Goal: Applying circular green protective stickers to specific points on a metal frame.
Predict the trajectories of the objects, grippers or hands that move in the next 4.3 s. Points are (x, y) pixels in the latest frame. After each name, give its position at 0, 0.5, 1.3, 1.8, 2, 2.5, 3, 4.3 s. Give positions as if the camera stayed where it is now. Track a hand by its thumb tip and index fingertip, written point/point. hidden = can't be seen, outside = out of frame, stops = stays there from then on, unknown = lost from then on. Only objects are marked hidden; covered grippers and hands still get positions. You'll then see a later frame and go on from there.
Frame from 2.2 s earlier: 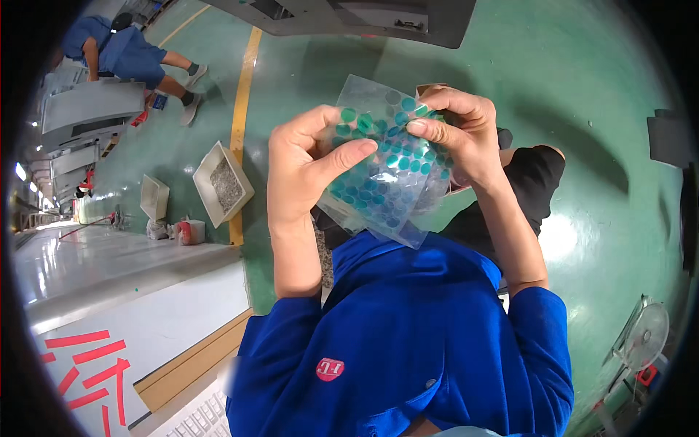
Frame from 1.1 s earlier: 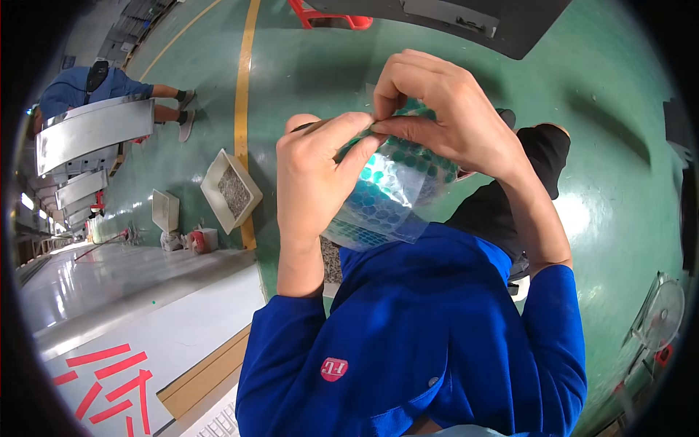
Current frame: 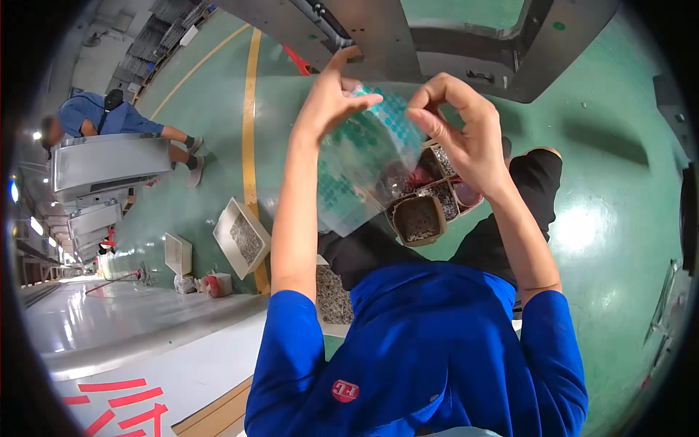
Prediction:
clear sheets of green dot stickers: (366, 158) (423, 227) (459, 238) (466, 235) (465, 237) (464, 231) (435, 196) (528, 233)
round green sticker: hidden (457, 53) (516, 48) (534, 39) (541, 42) (479, 14) (511, 42) (663, 128)
gray metal frame with cutouts: (421, 38) (302, 65) (379, 40) (406, 26) (406, 24) (420, 10) outside (569, 49)
left hand: (378, 101)/(358, 56) (433, 183)/(412, 120) (460, 206)/(444, 124) (468, 203)/(452, 120) (469, 203)/(453, 121) (473, 198)/(462, 115) (452, 152)/(460, 89) (549, 202)/(563, 143)
right hand: (409, 115)/(417, 105) (465, 71)/(478, 59) (524, 65)/(524, 58) (541, 55)/(539, 49) (546, 58)/(546, 53) (576, 59)/(586, 58) (669, 149)/(667, 140) (659, 130)/(674, 136)

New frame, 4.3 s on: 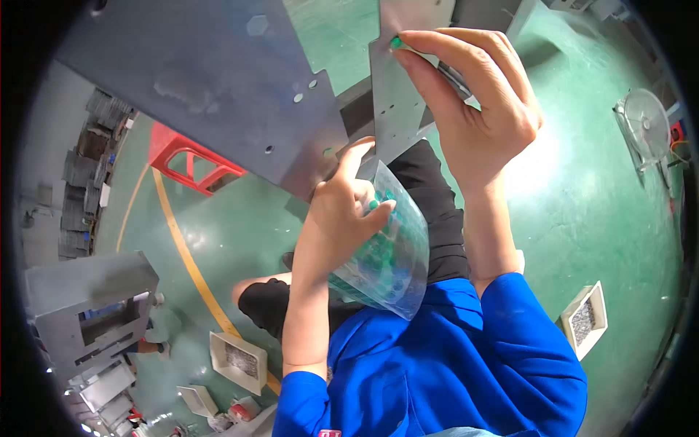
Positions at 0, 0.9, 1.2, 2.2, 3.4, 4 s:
clear sheets of green dot stickers: (384, 246) (376, 296) (391, 295) (437, 303) (348, 372) (368, 381)
round green sticker: (396, 44) (378, 2) outside outside hidden hidden
gray metal frame with cutouts: (295, 76) (200, 76) (209, 49) outside (199, 41) outside
left hand: (386, 207)/(368, 146) (370, 248)/(339, 168) (385, 245)/(359, 157) (437, 250)/(425, 151) (342, 335)/(355, 224) (377, 344)/(402, 227)
right hand: (402, 49)/(411, 34) (406, 35)/(461, 14) (444, 13)/(498, 4) unknown

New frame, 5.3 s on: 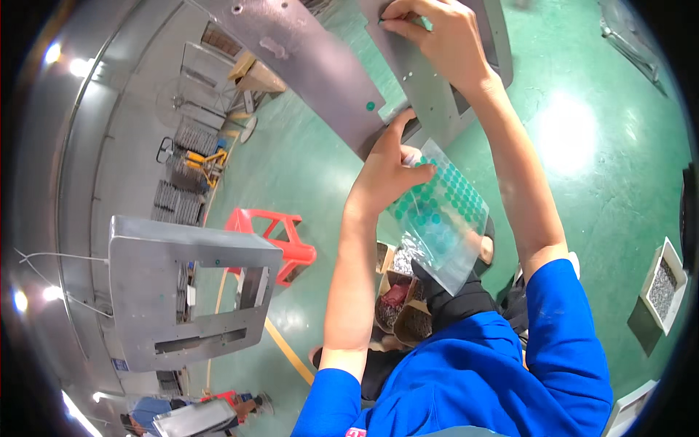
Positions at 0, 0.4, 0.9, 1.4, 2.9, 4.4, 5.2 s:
clear sheets of green dot stickers: (440, 213) (418, 214) (414, 144) (444, 120) (475, 126) (465, 104) (474, 97)
round green sticker: (382, 21) (375, 33) (385, 2) outside outside outside outside
gray metal frame with cutouts: (366, 55) (357, 57) (360, 24) (368, 9) (415, 7) (417, 9) outside
left hand: (433, 172)/(419, 115) (413, 175)/(407, 121) (418, 117)/(411, 74) (438, 95)/(424, 60) (471, 97)/(462, 60) (469, 92)/(467, 58) (470, 82)/(461, 54)
right hand: (392, 26)/(397, 16) (385, 37)/(387, 25) (393, 3)/outside outside outside (475, 1)/outside outside/(484, 1)

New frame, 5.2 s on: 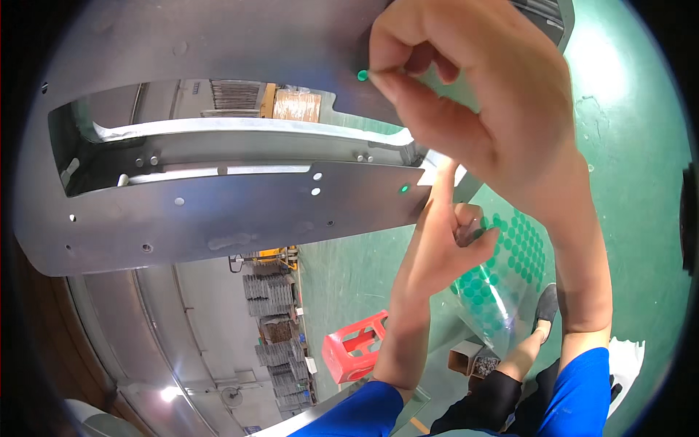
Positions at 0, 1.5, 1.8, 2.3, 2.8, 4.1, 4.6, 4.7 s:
clear sheets of green dot stickers: (500, 273) (509, 271) (500, 263) (518, 246) (476, 231) (525, 140) (505, 146) (505, 143)
round green sticker: (363, 75) hidden hidden outside hidden hidden hidden hidden
gray metal frame with cutouts: (284, 120) (287, 64) (289, 39) (310, 36) (581, 7) outside outside outside
left hand: (488, 235)/(451, 155) (503, 214)/(464, 123) (498, 208)/(469, 122) (547, 215)/(536, 162) (471, 168)/(445, 114) (543, 36)/outside (558, 28)/outside (569, 32)/outside
right hand: (391, 55)/(410, 61) outside outside (358, 198)/(367, 69) unknown

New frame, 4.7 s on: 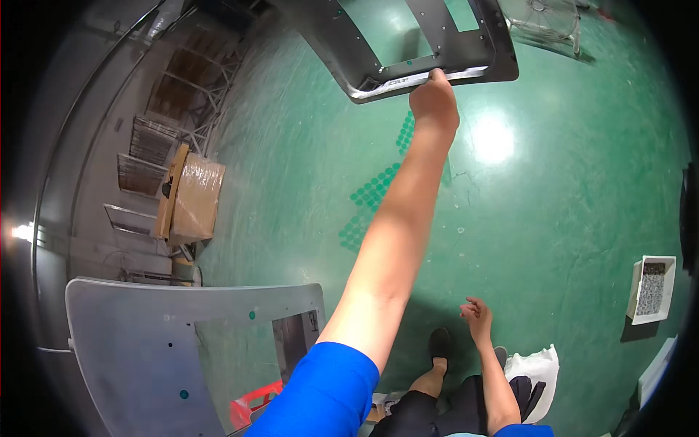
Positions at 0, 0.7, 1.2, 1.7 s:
clear sheets of green dot stickers: (384, 188) (405, 186) (506, 278) (494, 327)
gray metal frame with cutouts: (404, 38) (391, 31) hidden hidden
left hand: (437, 106)/(433, 85) (443, 100)/(432, 71) (505, 201)/(490, 171) (491, 305)/(489, 288)
right hand: (465, 308)/(468, 299) (492, 318)/(493, 311) (502, 348)/(504, 340) (531, 326)/(533, 318)

